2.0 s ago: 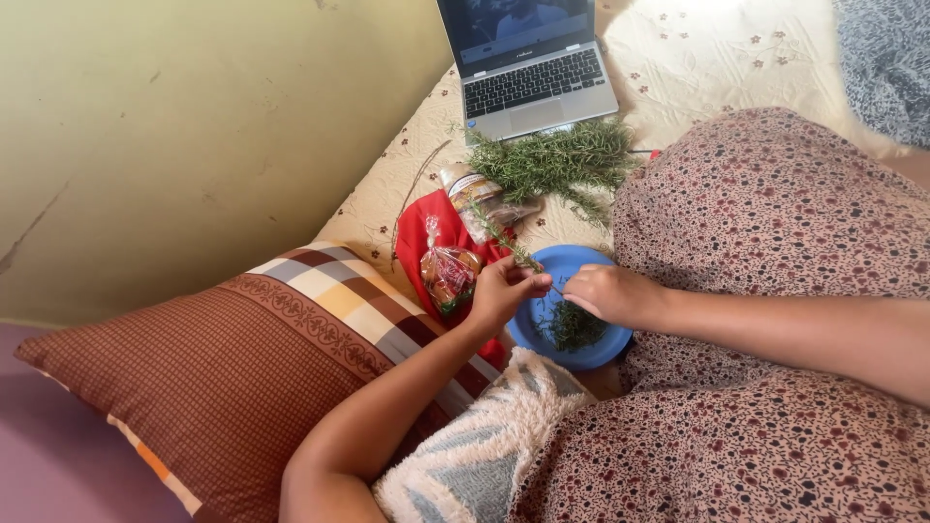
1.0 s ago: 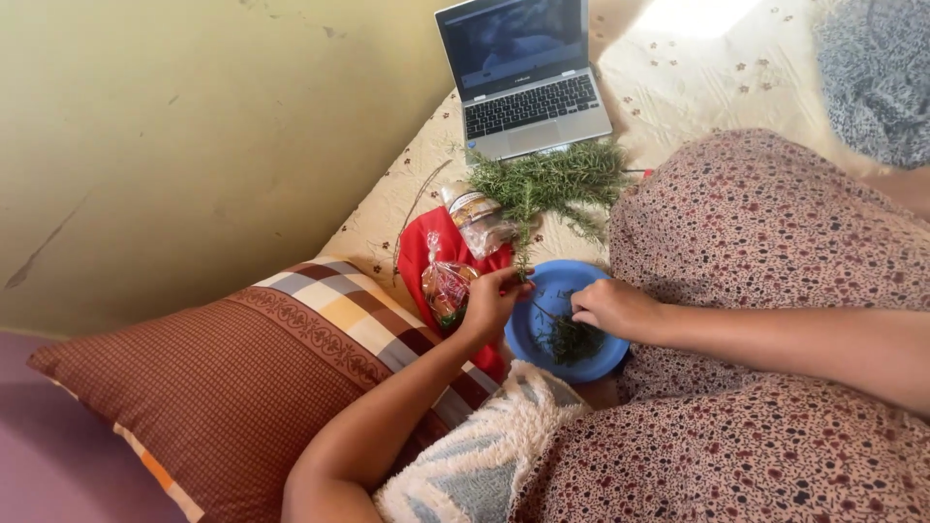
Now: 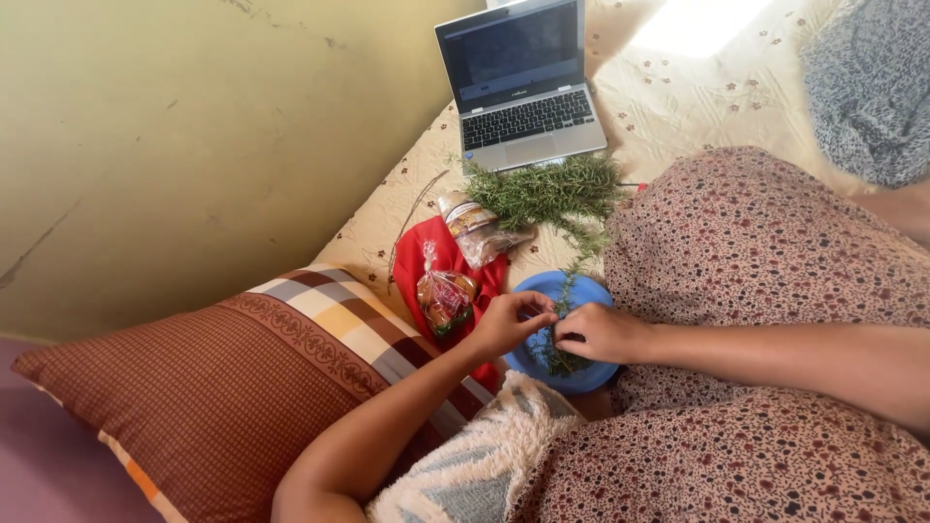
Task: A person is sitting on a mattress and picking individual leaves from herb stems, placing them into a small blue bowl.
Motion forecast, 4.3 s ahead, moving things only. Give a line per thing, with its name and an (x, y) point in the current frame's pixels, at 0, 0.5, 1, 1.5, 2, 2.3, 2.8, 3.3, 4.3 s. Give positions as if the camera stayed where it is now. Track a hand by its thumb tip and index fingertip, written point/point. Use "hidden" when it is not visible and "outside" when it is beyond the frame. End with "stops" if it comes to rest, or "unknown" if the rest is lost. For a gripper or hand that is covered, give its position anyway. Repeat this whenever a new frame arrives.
rosemary sprig: (562, 302) (521, 288) (536, 289) (495, 271) (525, 282) (527, 287) (527, 288) (505, 279) (522, 288)
left hand: (556, 320)/(553, 307) (533, 297)/(524, 286) (549, 305)/(534, 310) (519, 278)/(510, 286) (544, 299)/(533, 304) (542, 301)/(535, 305) (543, 298)/(530, 305) (525, 283)/(517, 292) (544, 295)/(531, 306)
right hand: (559, 341)/(558, 346) (565, 311)/(557, 310) (553, 325)/(554, 322) (563, 341)/(566, 345) (550, 317)/(546, 297) (558, 324)/(559, 326) (555, 321)/(549, 314) (564, 333)/(567, 339) (560, 326)/(567, 332)

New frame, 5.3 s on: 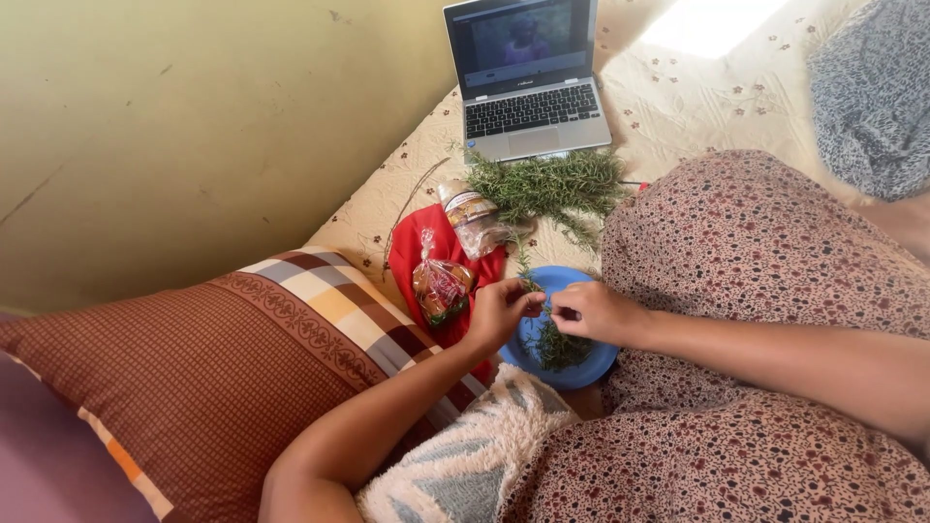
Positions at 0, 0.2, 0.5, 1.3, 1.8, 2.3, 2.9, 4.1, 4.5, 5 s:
rosemary sprig: (530, 285) (502, 266) (528, 282) (512, 275) (531, 289) (531, 288) (531, 294) (541, 292) (535, 286) (545, 297)
left hand: (548, 296)/(537, 305) (523, 274)/(516, 285) (544, 296)/(533, 302) (532, 281)/(522, 290) (548, 302)/(535, 306) (549, 304)/(532, 307) (544, 295)/(535, 306) (549, 300)/(540, 302) (545, 296)/(534, 293) (556, 311)/(543, 299)
right hand: (557, 319)/(563, 323) (559, 325)/(563, 329) (551, 308)/(545, 297) (553, 327)/(557, 328) (556, 320)/(556, 320) (555, 318)/(549, 307) (558, 328)/(556, 329) (559, 325)/(565, 327) (557, 305)/(550, 304) (550, 325)/(555, 317)

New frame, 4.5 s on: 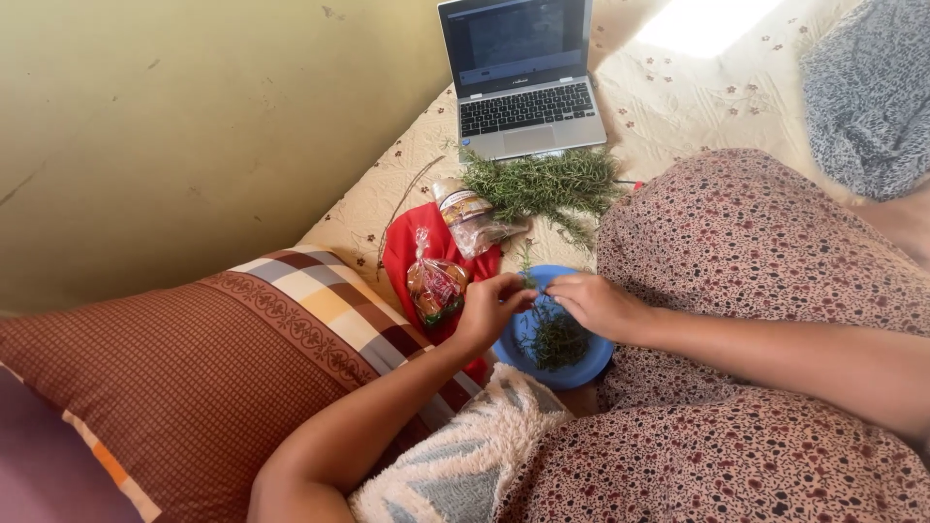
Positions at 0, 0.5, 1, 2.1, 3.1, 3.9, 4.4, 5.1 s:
rosemary sprig: (530, 285) (540, 296) (536, 294) (533, 287) (511, 270) (525, 282) (513, 277) (508, 272)
left hand: (540, 295)/(529, 292) (551, 309)/(538, 297) (548, 303)/(534, 295) (549, 293)/(536, 280) (522, 272)/(519, 264) (537, 287)/(518, 285) (525, 275)/(507, 275) (516, 269)/(499, 271)
right hand: (553, 304)/(545, 303) (545, 324)/(550, 315) (547, 323)/(556, 324) (547, 316)/(544, 308) (559, 333)/(555, 333) (552, 323)/(555, 326) (559, 313)/(546, 307) (565, 324)/(565, 318)

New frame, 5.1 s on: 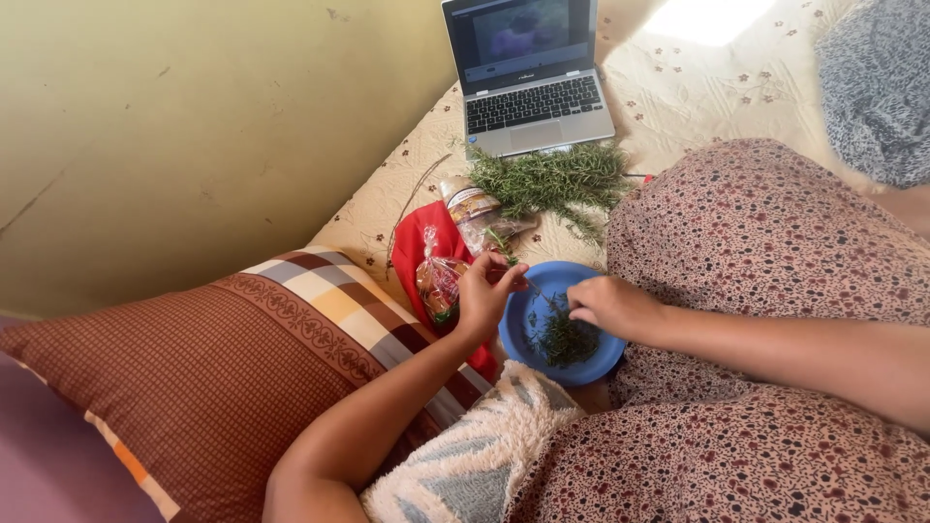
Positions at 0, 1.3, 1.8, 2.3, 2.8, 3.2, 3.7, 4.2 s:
rosemary sprig: (516, 267) (529, 271) (544, 283) (553, 287) (536, 272) (551, 288) stops
left hand: (524, 265)/(507, 266) (544, 279)/(527, 272) (554, 292)/(539, 285) (557, 296)/(550, 283) (542, 277)/(529, 269) (560, 296)/(547, 288) (548, 288)/(539, 282) (559, 294)/(547, 277)
right hand: (574, 319)/(574, 313) (576, 310)/(575, 308) (558, 301)/(551, 278) (560, 307)/(557, 301) (562, 300)/(555, 299) (562, 301)/(555, 287) (563, 306)/(563, 309) (563, 311)/(551, 282)

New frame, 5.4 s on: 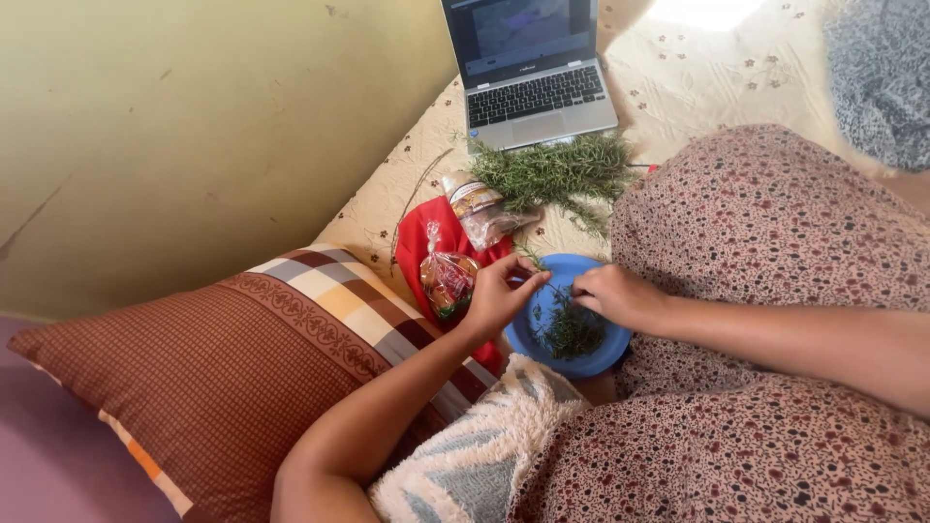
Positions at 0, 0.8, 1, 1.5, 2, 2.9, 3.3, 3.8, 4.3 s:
rosemary sprig: (541, 269) (556, 283) (549, 277) (541, 276) (544, 273) (531, 266) (516, 258) (537, 271) (523, 258)
left hand: (551, 279)/(534, 276) (567, 293)/(552, 283) (565, 285)/(557, 274) (552, 278)/(542, 281) (558, 278)/(545, 280) (546, 271)/(535, 275) (529, 259)/(521, 266) (558, 276)/(540, 286) (540, 264)/(528, 268)
right hand: (575, 309)/(573, 302) (564, 304)/(565, 297) (561, 299)/(563, 289) (562, 307)/(572, 307) (556, 304)/(560, 289) (558, 301)/(557, 280) (564, 295)/(558, 292) (553, 297)/(557, 285) (568, 311)/(564, 309)

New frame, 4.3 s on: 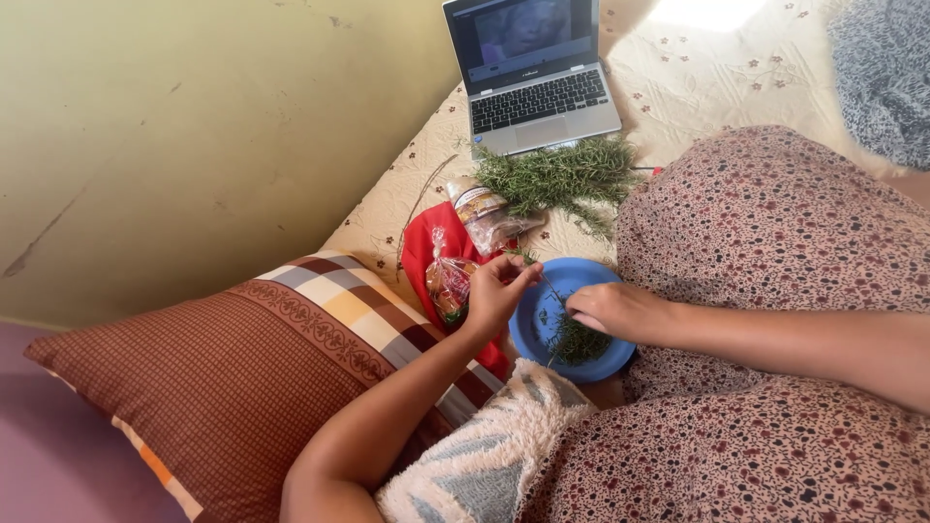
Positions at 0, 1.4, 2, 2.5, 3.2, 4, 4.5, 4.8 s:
rosemary sprig: (529, 261) (548, 274) (540, 270) (545, 271) (536, 267) (561, 274) (561, 270) (554, 281)
left hand: (546, 267)/(534, 272) (565, 294)/(554, 293) (555, 282)/(547, 286) (570, 297)/(554, 291) (562, 291)/(551, 286) (575, 306)/(580, 289) (566, 290)/(563, 274) (567, 277)/(556, 287)
right hand: (575, 315)/(571, 313) (576, 305)/(570, 297) (576, 299)/(571, 293) (571, 299)/(565, 293) (581, 287)/(566, 291) (566, 268)/(564, 254) (570, 273)/(569, 268) (568, 289)/(572, 294)

